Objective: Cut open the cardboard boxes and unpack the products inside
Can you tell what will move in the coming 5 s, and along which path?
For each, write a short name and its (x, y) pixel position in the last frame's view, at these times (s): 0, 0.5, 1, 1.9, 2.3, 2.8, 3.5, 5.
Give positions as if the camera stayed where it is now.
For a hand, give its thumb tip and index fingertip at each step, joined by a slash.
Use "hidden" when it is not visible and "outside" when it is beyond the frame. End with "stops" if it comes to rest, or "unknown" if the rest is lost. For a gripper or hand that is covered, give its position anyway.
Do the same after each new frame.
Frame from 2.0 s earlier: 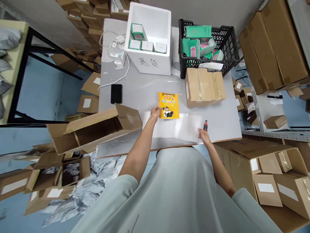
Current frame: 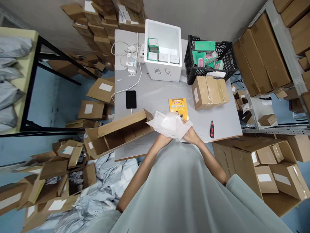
yellow book: (178, 108) (178, 108) (178, 108) (178, 108) (178, 109) (175, 111) (180, 115) (180, 124)
white foam wrapping sheet: (170, 125) (165, 130) (133, 135) (130, 132) (127, 135) stops
left hand: (178, 133)/(177, 127) (161, 139)/(154, 123) (121, 138)/(123, 136) (124, 134)/(121, 127) (172, 122)/(170, 118) (175, 118)/(170, 118) (180, 123)/(179, 123) (174, 130)/(168, 122)
right hand: (176, 132)/(174, 122) (161, 130)/(163, 130) (127, 136)/(127, 135) (133, 137)/(129, 132) (181, 119)/(179, 116) (184, 121)/(184, 117) (192, 121)/(188, 120) (190, 125)/(185, 125)

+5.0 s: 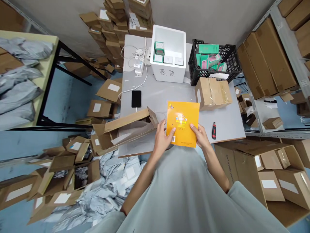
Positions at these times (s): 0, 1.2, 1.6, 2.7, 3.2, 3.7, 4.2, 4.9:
yellow book: (183, 124) (184, 119) (185, 123) (184, 123) (181, 131) (179, 124) stops
left hand: (176, 128)/(171, 120) (188, 136)/(188, 123) (173, 126)/(174, 121) (175, 130)/(175, 126) (170, 128)/(169, 129) (173, 129)/(170, 129) (172, 125)/(168, 118) (168, 123)/(167, 126)
right hand: (191, 123)/(187, 124) (183, 122)/(180, 122) (198, 118)/(191, 119) (193, 122)/(190, 121) (189, 131)/(191, 131) (190, 123)/(189, 122) (196, 119)/(187, 117) (189, 122)/(186, 114)

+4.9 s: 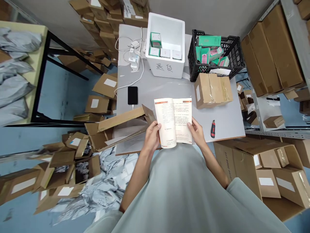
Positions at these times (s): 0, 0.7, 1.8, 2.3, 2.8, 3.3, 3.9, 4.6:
yellow book: (174, 122) (174, 122) (174, 124) (176, 124) (180, 123) (173, 125) (174, 129) (192, 119)
left hand: (163, 124)/(163, 126) (162, 125)/(163, 125) (164, 128)/(163, 128) (164, 130)/(166, 125) (168, 134)/(173, 126) (169, 139)/(174, 128) (162, 134)/(165, 127) (188, 129)/(186, 122)
right hand: (186, 123)/(182, 114) (192, 119)/(185, 114) (192, 123)/(182, 118) (191, 125)/(184, 119) (174, 129)/(190, 113) (176, 131)/(176, 125) (180, 132)/(181, 126) (199, 121)/(195, 118)

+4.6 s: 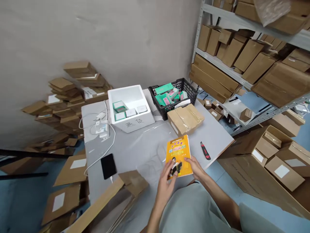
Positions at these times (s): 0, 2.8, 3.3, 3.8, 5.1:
yellow book: (178, 157) hidden (183, 93) stops
long open cardboard box: (110, 206) outside outside stops
right hand: (183, 157)/(180, 155) outside outside (174, 203)/(175, 194) (191, 124)/(197, 118)

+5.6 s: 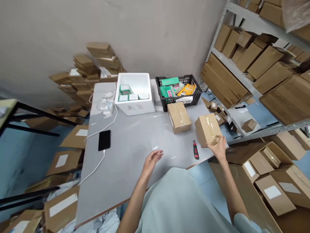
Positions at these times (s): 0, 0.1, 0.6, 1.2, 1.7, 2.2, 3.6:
slim taped cardboard box: (208, 130) (204, 135) (147, 160) (149, 156) (150, 157) (149, 157) (150, 152)
left hand: (160, 151)/(161, 151) (158, 153)/(159, 153) (135, 166)/(134, 162) (141, 169)/(139, 158) (142, 167)/(139, 163) (144, 174)/(140, 168) (140, 170)/(141, 167)
right hand: (207, 143)/(216, 136) (204, 150)/(212, 140) (166, 170)/(159, 154) (163, 165)/(167, 155) (164, 153)/(168, 153) (165, 162)/(167, 158) (168, 154)/(169, 152)

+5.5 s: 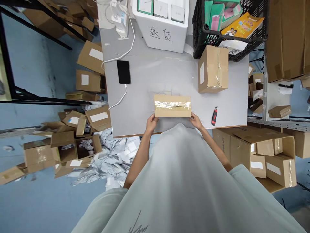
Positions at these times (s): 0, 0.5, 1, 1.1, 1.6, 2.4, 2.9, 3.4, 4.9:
slim taped cardboard box: (173, 106) (174, 104) (174, 105) (175, 104) (182, 103) (178, 102) (177, 109) (173, 108) (182, 92)
taped cardboard box with label: (213, 69) (213, 69) (213, 69) (213, 69) (213, 69) (213, 69) (213, 69) (213, 69) (235, 75)
left hand: (159, 114)/(159, 113) (158, 108)/(158, 107) (160, 108)/(159, 108) (159, 108)/(159, 108) (164, 108)/(165, 108) (172, 109)/(168, 101) (165, 112)/(165, 105) (154, 110)/(158, 111) (228, 87)/(226, 84)
right hand: (187, 114)/(185, 111) (190, 105)/(190, 110) (190, 104)/(188, 108) (190, 104)/(189, 107) (197, 104)/(198, 102) (188, 109)/(185, 103) (195, 103)/(193, 103) (190, 110)/(190, 107) (246, 84)/(240, 85)

